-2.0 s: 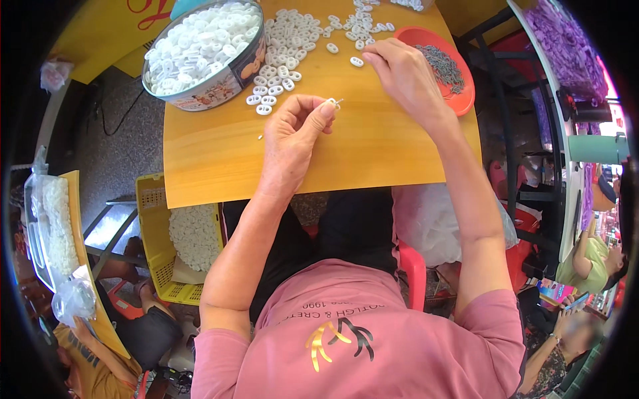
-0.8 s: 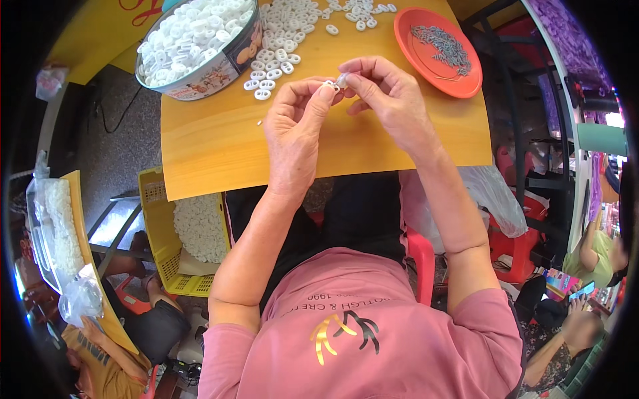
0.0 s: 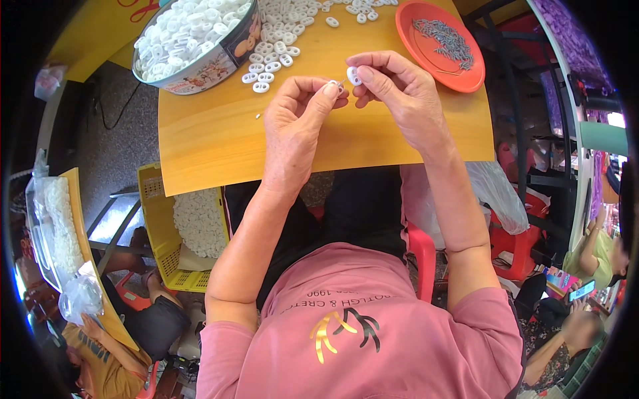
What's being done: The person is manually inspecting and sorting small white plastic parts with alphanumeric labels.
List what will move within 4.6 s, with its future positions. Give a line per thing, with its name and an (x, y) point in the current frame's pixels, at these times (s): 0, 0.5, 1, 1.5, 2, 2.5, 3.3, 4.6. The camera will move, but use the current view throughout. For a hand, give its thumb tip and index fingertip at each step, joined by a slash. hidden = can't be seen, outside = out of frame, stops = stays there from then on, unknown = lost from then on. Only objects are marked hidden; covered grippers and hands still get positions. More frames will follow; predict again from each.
white oval plastic part: (336, 86) (339, 87) (340, 88) (338, 85) (338, 87) (318, 98) hidden hidden
white oval plastic part: (354, 76) (354, 79) (350, 83) (341, 81) (339, 86) (318, 96) hidden hidden
left hand: (331, 86)/(333, 85) (334, 88)/(334, 86) (339, 89)/(338, 88) (338, 87)/(336, 88) (330, 84)/(351, 74) (327, 102)/(341, 91) (153, 204)/(143, 197) (338, 78)/(342, 67)
right hand: (364, 70)/(349, 64) (364, 73)/(349, 66) (358, 78)/(345, 70) (352, 83)/(342, 72) (355, 84)/(351, 41) (335, 103)/(341, 46) (344, 10)/(342, 6) (350, 36)/(346, 30)

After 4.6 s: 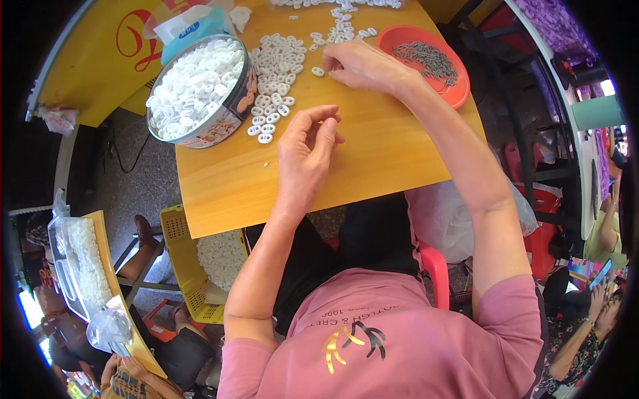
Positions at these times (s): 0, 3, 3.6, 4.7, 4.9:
left hand: (333, 121)/(335, 110) (349, 121)/(352, 119) (345, 114)/(348, 114) (353, 115)/(353, 112) (351, 115)/(354, 115)
right hand: (340, 75)/(336, 69) (414, 65)/(420, 65) (372, 105)/(364, 103) (376, 99)/(365, 103) (376, 100)/(365, 101)

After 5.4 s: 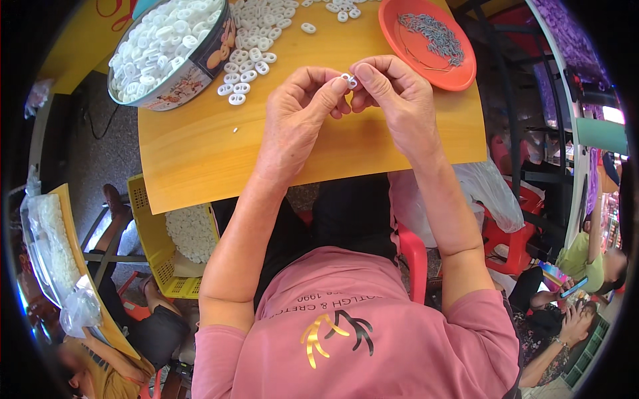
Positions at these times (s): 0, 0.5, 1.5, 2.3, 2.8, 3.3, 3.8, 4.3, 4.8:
white oval plastic part: (348, 81) (346, 82) (343, 78) (340, 80) (330, 71) (324, 69) (327, 70) (328, 70) (331, 74)
white oval plastic part: (309, 28) (309, 28) (309, 28) (309, 28) (308, 27) (322, 39) (336, 57) (342, 55) (344, 59)
small metal pin: (353, 77) (352, 77) (349, 76) (341, 70) (337, 66) (329, 62) hidden hidden hidden
left hand: (344, 80)/(345, 82) (342, 81)/(343, 84) (340, 79)/(340, 81) (341, 81)/(339, 85) (325, 71)/(328, 74) (320, 68)/(323, 67) (320, 71)/(324, 69) (320, 69)/(323, 66) (326, 72)/(328, 74)
right hand: (362, 68)/(354, 71) (354, 75)/(358, 79) (356, 79)/(362, 72) (351, 82)/(360, 83) (318, 21)/(322, 15) (326, 38)/(323, 38) (339, 60)/(336, 52) (349, 54)/(349, 54) (358, 57)/(355, 56)

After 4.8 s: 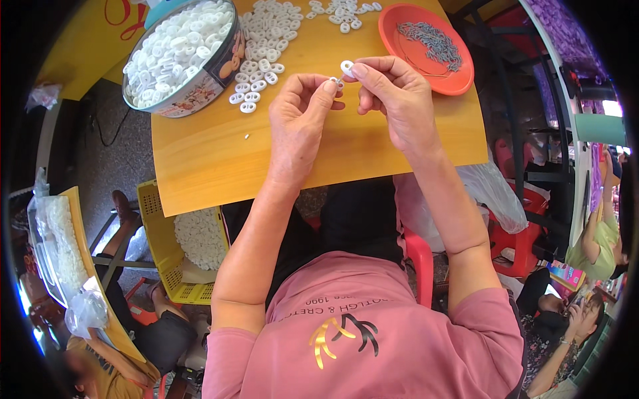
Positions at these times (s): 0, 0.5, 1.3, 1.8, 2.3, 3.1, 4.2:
white oval plastic part: (336, 83) (337, 84) (338, 84) (338, 78) (329, 100) hidden hidden
white oval plastic part: (348, 69) (347, 72) (344, 79) (342, 75) (330, 97) hidden hidden
left hand: (332, 81)/(334, 83) (332, 81)/(333, 84) (336, 82)/(337, 86) (334, 81)/(336, 84) (325, 101)/(350, 95) (156, 226)/(142, 217) (309, 81)/(310, 69)
right hand: (361, 67)/(358, 66) (357, 71)/(357, 70) (353, 81)/(353, 79) (353, 79)/(354, 72) (350, 103)/(348, 69) (325, 13)/(319, 8) (330, 57)/(327, 49)

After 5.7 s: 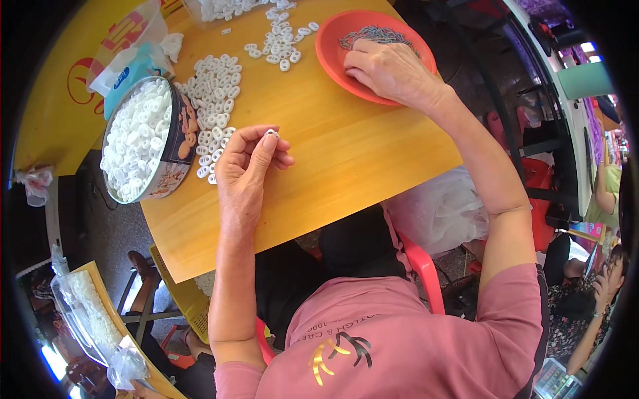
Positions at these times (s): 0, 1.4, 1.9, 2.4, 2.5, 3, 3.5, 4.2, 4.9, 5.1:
white oval plastic part: (272, 134) (270, 168) (273, 168) (275, 152) (275, 150) (271, 157) (254, 150) (258, 149) (253, 151) (258, 155)
white oval plastic part: hidden hidden hidden hidden hidden hidden hidden (264, 101) (271, 116) (270, 130)
small metal pin: hidden (279, 161) (281, 162) hidden hidden hidden (260, 144) (264, 143) (258, 143) (262, 148)
left hand: (270, 137)/(274, 128) (267, 178)/(272, 169) (269, 176)/(275, 170) (277, 159)/(279, 156) (276, 156)/(280, 155) (272, 161)/(277, 160) (253, 155)/(259, 154) stops
right hand: (356, 69)/(358, 64) (288, 153)/(280, 149) (285, 158)/(286, 152) (282, 145)/(288, 146) (285, 141)/(291, 141) (281, 154)/(288, 152) (254, 112)/(260, 110) (273, 86)/(269, 81) (278, 116)/(270, 109) (279, 130)/(265, 121)

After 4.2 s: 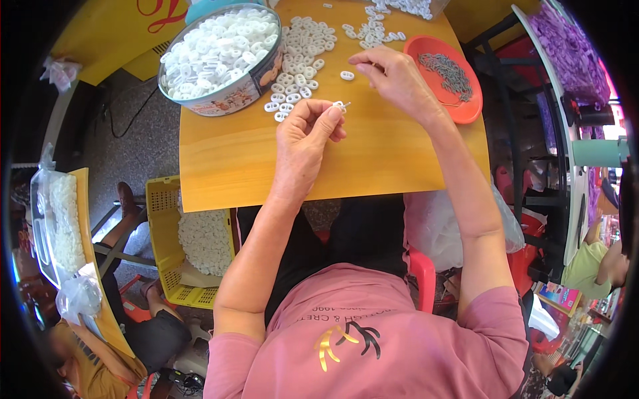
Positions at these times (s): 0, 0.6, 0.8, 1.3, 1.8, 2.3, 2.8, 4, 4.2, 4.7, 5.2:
white oval plastic part: (346, 75) (351, 88) (351, 98) (371, 95) (367, 103) (366, 105) (368, 102) (364, 105) (363, 107) (356, 107) (350, 109)
left hand: (338, 110)/(339, 111) (332, 109)/(333, 106) (336, 112)/(339, 109) (346, 111)/(349, 110) (349, 112)/(349, 113) (351, 114)/(351, 114) unknown
right hand: (361, 66)/(357, 61) (357, 90)/(352, 82) (358, 101)/(349, 89) (375, 96)/(365, 81) (376, 104)/(369, 92) (374, 107)/(367, 95) (375, 105)/(369, 92) (373, 109)/(366, 95) (372, 110)/(365, 96) (364, 113)/(358, 100) (364, 111)/(352, 96)

